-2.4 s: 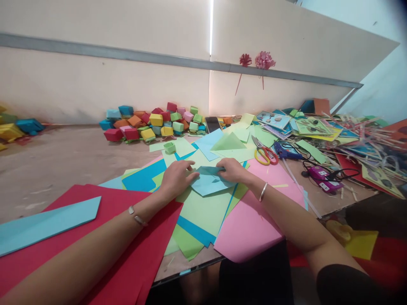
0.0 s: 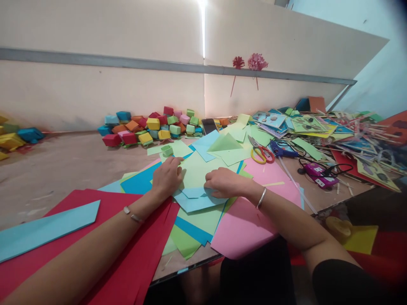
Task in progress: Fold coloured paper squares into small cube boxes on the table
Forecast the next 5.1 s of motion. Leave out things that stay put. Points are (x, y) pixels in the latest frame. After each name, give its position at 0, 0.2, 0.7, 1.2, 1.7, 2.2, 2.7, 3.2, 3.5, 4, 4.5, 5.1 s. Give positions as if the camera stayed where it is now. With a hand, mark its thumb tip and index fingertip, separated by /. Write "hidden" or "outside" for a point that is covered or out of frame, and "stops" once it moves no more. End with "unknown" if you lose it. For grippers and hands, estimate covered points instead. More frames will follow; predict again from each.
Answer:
light blue folded origami paper: (196, 198) (195, 191) (200, 173) (193, 181) (196, 183) (201, 184) (203, 187) (206, 188) (207, 186) (198, 186) stops
left hand: (178, 167)/(183, 161) (175, 160)/(176, 156) (195, 165)/(199, 165) (194, 173)/(195, 167) (193, 177)/(196, 171) (195, 181)/(201, 179) (198, 184)/(201, 184) (201, 190)/(200, 185) (202, 189)/(200, 186) (195, 179)/(199, 172) (198, 184)/(199, 169) (197, 180)/(198, 167)
right hand: (212, 191)/(210, 190) (212, 182)/(205, 182) (201, 175)/(203, 170) (208, 166)/(201, 153) (211, 173)/(207, 170) (214, 170)/(212, 173) (213, 174)/(208, 178) (220, 176)/(212, 175) (230, 170)/(228, 175) (212, 186)/(205, 176) (207, 189)/(204, 187) (210, 192)/(194, 185)

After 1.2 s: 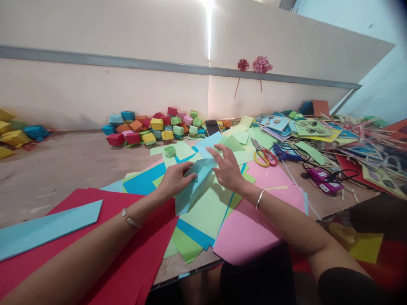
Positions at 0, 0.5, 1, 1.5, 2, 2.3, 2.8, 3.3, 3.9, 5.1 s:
light blue folded origami paper: (196, 182) (198, 184) (204, 186) (206, 189) (208, 190) (210, 188) (201, 188) (199, 187) (199, 185) (192, 172)
left hand: (197, 174)/(198, 169) (196, 179)/(198, 173) (197, 183)/(204, 181) (200, 186)/(203, 185) (204, 192)/(202, 186) (204, 191)/(202, 187) (197, 180)/(202, 173) (200, 186)/(201, 170) (199, 182)/(200, 169) (197, 176)/(191, 170)
right hand: (211, 167)/(205, 155) (214, 174)/(210, 172) (217, 172)/(214, 175) (216, 176)/(211, 180) (223, 178)/(214, 177) (233, 173)/(230, 177) (215, 188)/(208, 178) (210, 191)/(207, 188) (212, 194)/(197, 186) (195, 186)/(198, 178)

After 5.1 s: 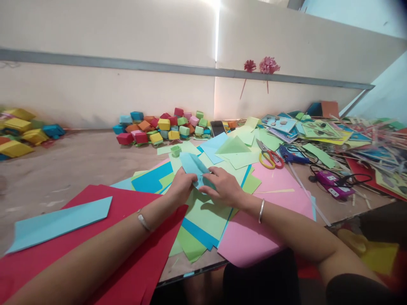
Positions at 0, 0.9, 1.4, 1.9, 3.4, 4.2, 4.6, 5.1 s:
light blue folded origami paper: (198, 172) (205, 185) (208, 186) (209, 191) (208, 188) (217, 187) (207, 188) (212, 188)
left hand: (202, 176)/(196, 170) (207, 171)/(201, 171) (208, 178)/(208, 175) (210, 180)/(211, 178) (212, 172)/(208, 175) (209, 171)/(209, 175) (209, 172)/(215, 174) (207, 173)/(214, 177)
right hand: (200, 186)/(203, 178) (214, 178)/(213, 179) (212, 179)/(214, 176) (214, 181)/(213, 178) (211, 176)/(211, 176) (210, 174)/(212, 174) (211, 172)/(214, 173) (217, 171)/(220, 170)

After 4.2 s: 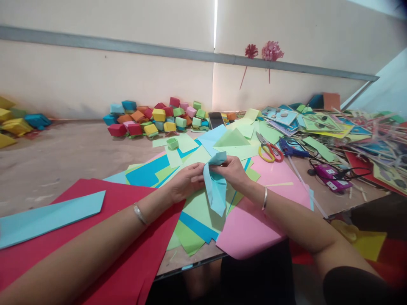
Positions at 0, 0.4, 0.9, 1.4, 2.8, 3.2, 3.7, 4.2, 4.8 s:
light blue folded origami paper: (215, 181) (205, 182) (210, 182) (212, 186) (220, 189) (216, 189) (215, 189) (199, 189) (198, 192)
left hand: (207, 165)/(207, 169) (207, 166)/(213, 167) (205, 167)/(212, 171) (207, 169)/(211, 172) (211, 170)/(216, 172) (209, 168)/(213, 168) (210, 169)/(214, 174) (210, 166)/(211, 177) (210, 168)/(211, 180)
right hand: (208, 168)/(210, 168) (210, 165)/(212, 166) (216, 165)/(219, 163) (217, 167)/(220, 166) (216, 166)/(215, 170) (214, 169)/(210, 175) (215, 170)/(215, 171) (219, 177)/(219, 176) (214, 174)/(223, 177)

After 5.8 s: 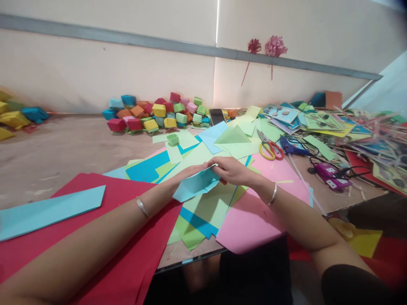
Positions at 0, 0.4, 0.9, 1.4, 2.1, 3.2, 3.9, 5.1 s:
light blue folded origami paper: (199, 182) (206, 155) (206, 156) (203, 164) (202, 166) (206, 152) (202, 156) (208, 169)
left hand: (211, 165)/(214, 170) (209, 166)/(215, 166) (202, 156)/(213, 164) (193, 154)/(216, 158) (195, 157)/(214, 158) (205, 161)/(215, 168) (196, 158)/(200, 155) (203, 166)/(206, 167)
right hand: (215, 169)/(207, 171) (214, 165)/(207, 163) (206, 177)/(208, 166) (199, 182)/(203, 179) (200, 182)/(201, 182) (207, 167)/(210, 168) (211, 163)/(209, 165) (209, 168)/(210, 170)

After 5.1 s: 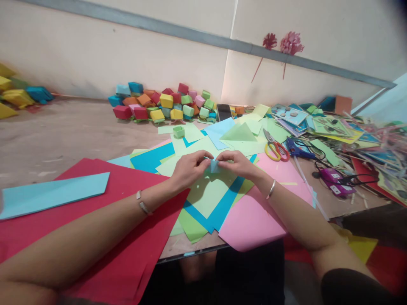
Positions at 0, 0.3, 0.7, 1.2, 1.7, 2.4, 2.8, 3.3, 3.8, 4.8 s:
light blue folded origami paper: (214, 164) (215, 169) (215, 169) (211, 157) (208, 148) (212, 149) (212, 152) (214, 146) (210, 145) (214, 145)
left hand: (209, 162)/(212, 162) (211, 168)/(210, 170) (214, 169)/(212, 171) (212, 166)/(209, 146) (214, 154)/(205, 151) (208, 148)/(216, 159) (208, 144)/(225, 156) (216, 162)/(208, 160) (216, 163)/(208, 157) (209, 159)/(208, 164)
right hand: (215, 164)/(215, 166) (214, 167)/(214, 169) (217, 168)/(215, 170) (219, 164)/(217, 165) (220, 156)/(217, 156) (212, 168)/(211, 166) (208, 172)/(207, 170) (215, 160)/(216, 157) (218, 159)/(219, 156) (212, 161)/(212, 158)

